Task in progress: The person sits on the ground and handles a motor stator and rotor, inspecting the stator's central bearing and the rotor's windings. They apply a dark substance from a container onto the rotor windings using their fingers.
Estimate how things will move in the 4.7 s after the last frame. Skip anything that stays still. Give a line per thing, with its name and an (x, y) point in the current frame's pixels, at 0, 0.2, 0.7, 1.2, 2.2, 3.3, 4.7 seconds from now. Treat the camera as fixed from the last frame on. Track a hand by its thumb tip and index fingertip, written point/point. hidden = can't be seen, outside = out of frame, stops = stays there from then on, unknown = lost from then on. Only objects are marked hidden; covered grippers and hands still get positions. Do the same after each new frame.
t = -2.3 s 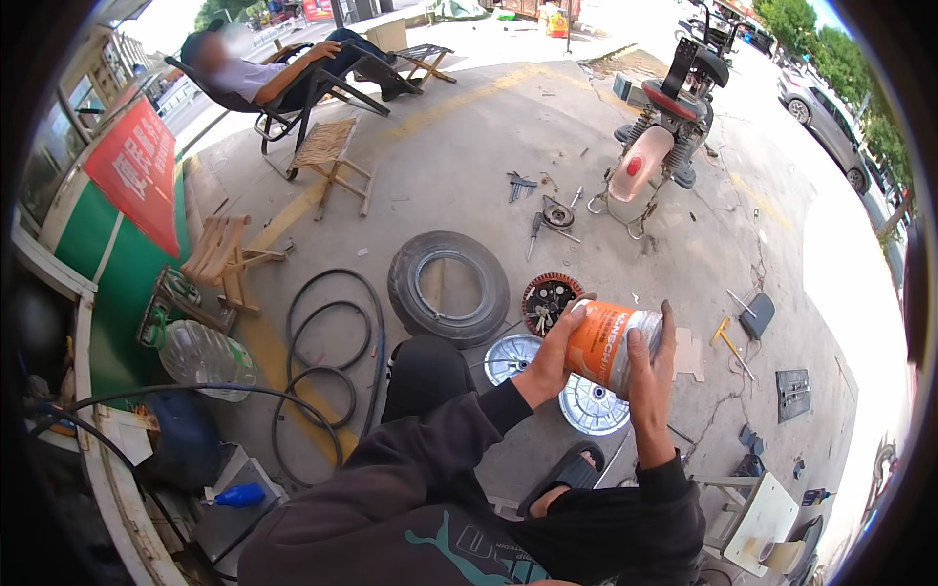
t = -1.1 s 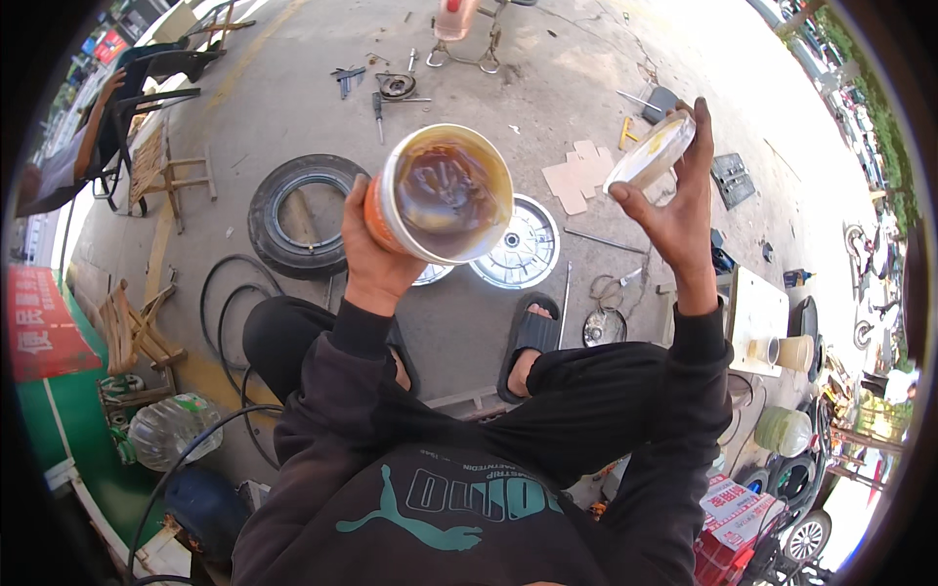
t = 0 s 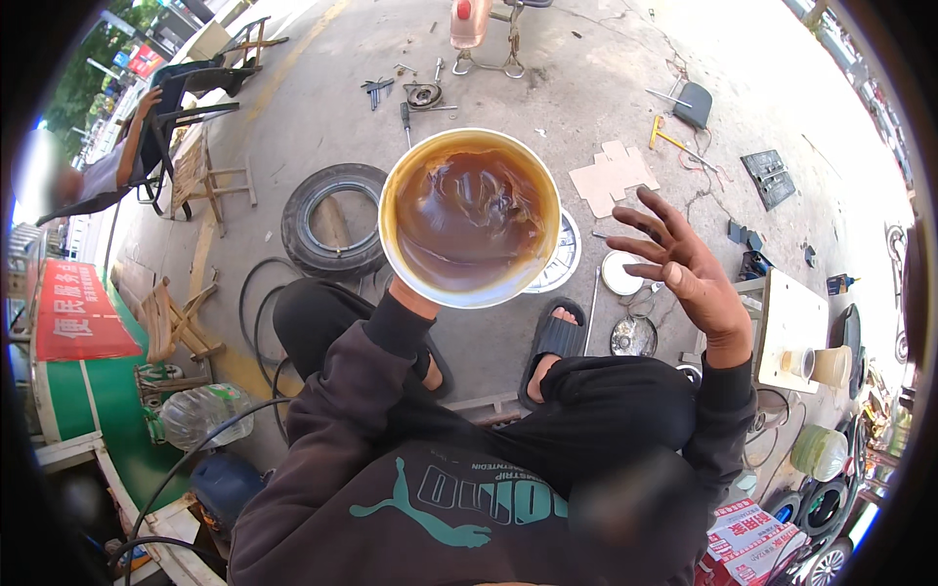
orange grease tub: (469, 218) (430, 210) (489, 138) (631, 150) (578, 197) stops
large silver motor cover with bearing: (557, 252) (557, 252) (557, 252) (557, 252) (466, 206) (434, 203) (415, 187)
left hand: (413, 201)/(453, 180) (383, 192)/(432, 152) (424, 99)/(498, 68) (490, 200)/(494, 207) (414, 262)/(417, 241) (362, 248)/(383, 236) (359, 232)/(384, 204)
right hand: (670, 268)/(641, 194) (577, 307)/(545, 160) (650, 194)/(573, 135) (676, 167)/(663, 154) (580, 224)/(596, 218) (614, 209)/(599, 200) (573, 226)/(530, 125)

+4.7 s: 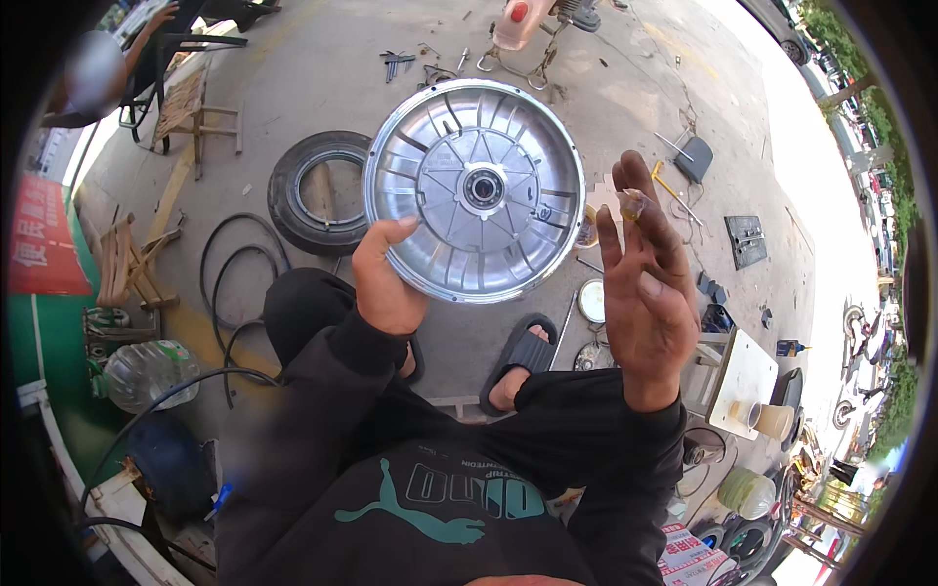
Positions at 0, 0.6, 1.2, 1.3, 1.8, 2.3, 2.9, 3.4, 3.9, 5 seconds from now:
large silver motor cover with bearing: (478, 190) (492, 149) (479, 138) (472, 137) (474, 138) (478, 151) (461, 150) (472, 157) (454, 150) (458, 151)
left hand: (399, 219)/(425, 194) (408, 234)/(411, 186) (396, 231)/(412, 157) (397, 232)/(401, 160) (380, 229)/(391, 166) (381, 231)/(405, 181) (360, 199)/(416, 148) (377, 208)/(418, 163) (344, 215)/(386, 160) (419, 258)/(385, 220)
right hand: (651, 288)/(642, 188) (449, 300)/(532, 146) (438, 284)/(493, 150) (439, 284)/(489, 154) (468, 259)/(501, 177) (463, 267)/(499, 147) (468, 293)/(480, 191) (465, 284)/(478, 187) (510, 321)/(525, 174) (456, 306)/(489, 175)

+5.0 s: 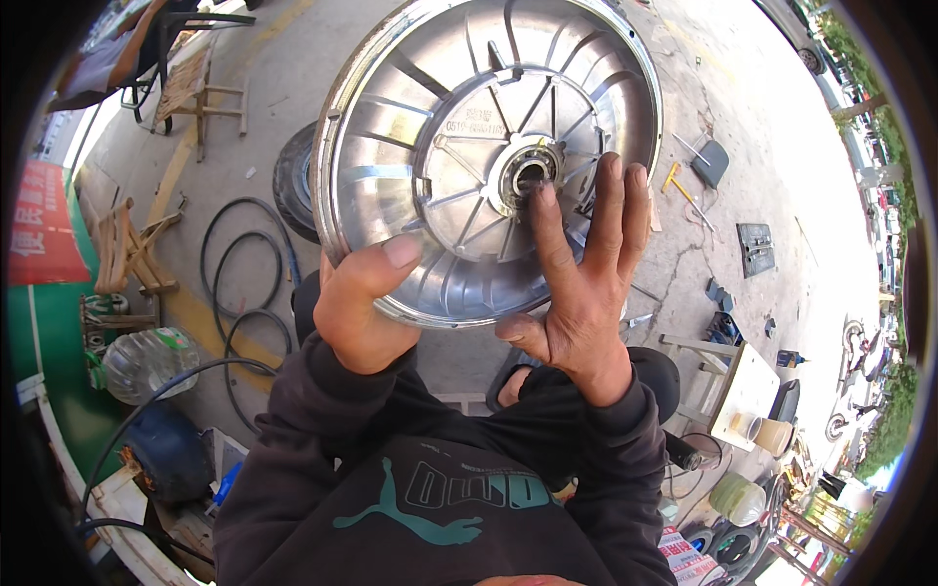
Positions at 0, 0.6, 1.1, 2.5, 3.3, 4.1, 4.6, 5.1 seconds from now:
large silver motor cover with bearing: (494, 160) (491, 158) (493, 159) (524, 158) (498, 154) (497, 153) (401, 142) (356, 175)
left hand: (442, 273)/(409, 236) (383, 238)/(410, 161) (388, 255)/(401, 181) (445, 254)/(444, 138) (416, 233)/(436, 148) (381, 218)/(420, 149) (300, 202)/(309, 157) (266, 205)/(264, 189)
right hand: (485, 332)/(526, 188) (477, 337)/(506, 195) (551, 304)/(544, 200) (657, 198)/(567, 155) (559, 229)/(581, 147) (496, 299)/(534, 188) (568, 267)/(591, 220) (619, 253)/(606, 230)

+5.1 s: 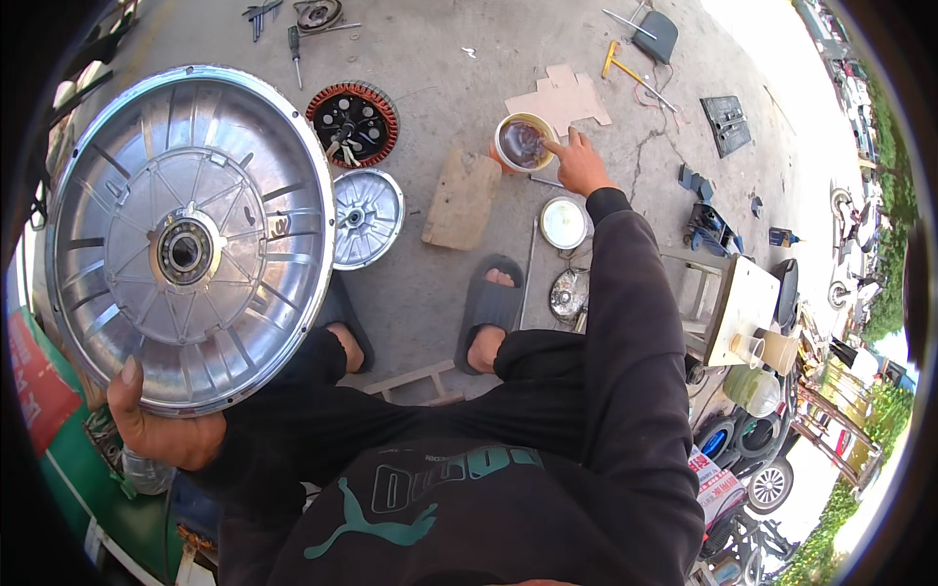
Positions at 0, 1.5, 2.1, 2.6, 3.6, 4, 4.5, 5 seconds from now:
large silver motor cover with bearing: (189, 243) (211, 233) (192, 251) (181, 268) (183, 283) (167, 294) (167, 323) (170, 296)
left hand: (119, 361)/(123, 315) (133, 361)/(146, 305) (174, 383)/(155, 293) (208, 387)/(163, 333) (195, 421)/(158, 325) (209, 422)/(160, 358) (190, 437)/(155, 367) (178, 411)/(148, 334)
right hand: (566, 162)/(543, 138) (540, 149)/(525, 136) (385, 549)/(303, 248) (272, 501)/(172, 328) (253, 474)/(176, 308) (251, 426)/(191, 313) (266, 498)/(172, 326) (267, 465)/(201, 331)

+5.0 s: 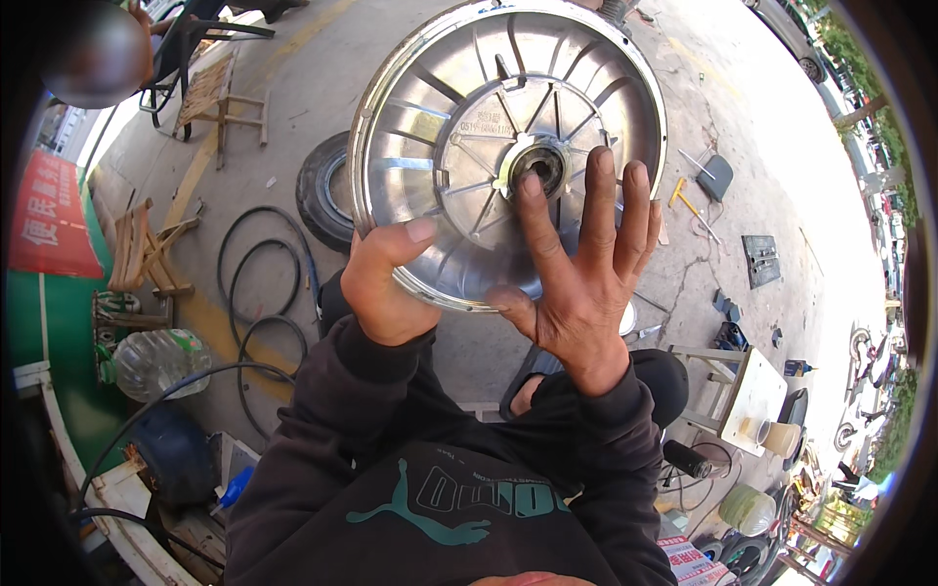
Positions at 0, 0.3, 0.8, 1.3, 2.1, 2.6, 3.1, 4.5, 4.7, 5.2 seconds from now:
large silver motor cover with bearing: (511, 160) (507, 159) (510, 168) (511, 169) (512, 171) (534, 181) (522, 176) (264, 105) (232, 132) (275, 137)
left hand: (417, 232)/(433, 176) (395, 221)/(438, 169) (403, 233)/(437, 177) (388, 232)/(423, 175) (405, 239)/(419, 178) (411, 233)/(449, 175) (411, 231)/(449, 177) (217, 153)/(223, 113) (189, 174)/(199, 152) (223, 156)/(229, 150)
right hand: (476, 296)/(524, 183) (506, 322)/(545, 193) (489, 306)/(516, 196) (533, 300)/(569, 181) (516, 330)/(538, 223) (539, 297)/(571, 181) (527, 308)/(556, 214) (796, 321)/(808, 326) (798, 365)/(810, 364) (594, 393)/(608, 390)

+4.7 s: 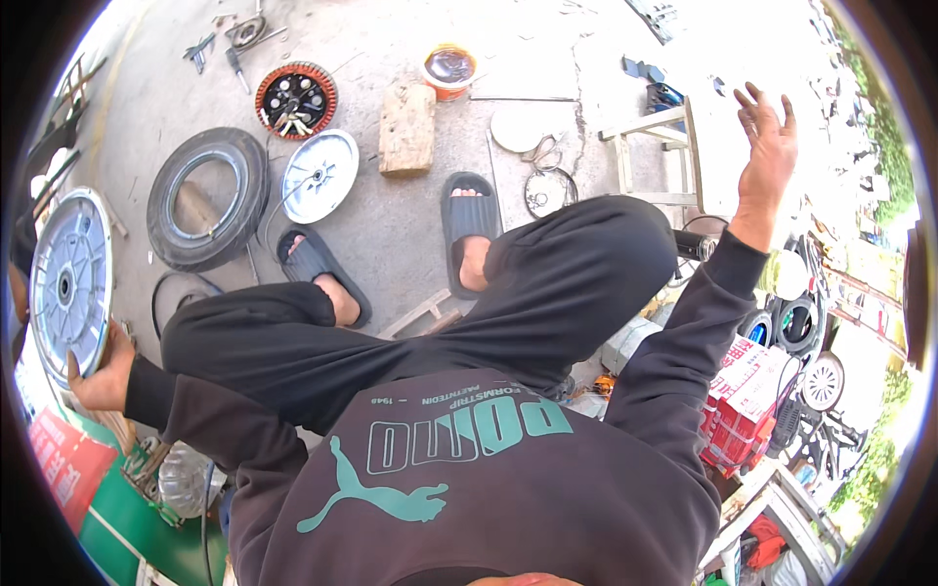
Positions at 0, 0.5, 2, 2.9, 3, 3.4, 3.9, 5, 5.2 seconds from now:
large silver motor cover with bearing: (69, 286) (94, 252) (91, 233) (247, 77) (235, 85) (221, 87) (241, 90) (270, 63) (263, 68)
dark blue bearing seal ring: hidden hidden hidden (271, 75) (261, 89) (244, 80) (248, 92) (270, 63) (263, 68)
left hand: (69, 348)/(67, 322) (73, 312)/(78, 297) (70, 300)/(78, 280) (171, 191)/(200, 121) (169, 195)/(197, 125) (169, 202)/(180, 127) (159, 184)/(188, 126) (249, 69)/(156, 69) (243, 74)/(153, 73)
right hand: (757, 98)/(772, 97) (541, 221)/(555, 209) (547, 205)/(571, 187) (275, 77)/outside (267, 84)/outside (257, 71)/outside (263, 55)/outside (284, 49)/outside (276, 56)/outside

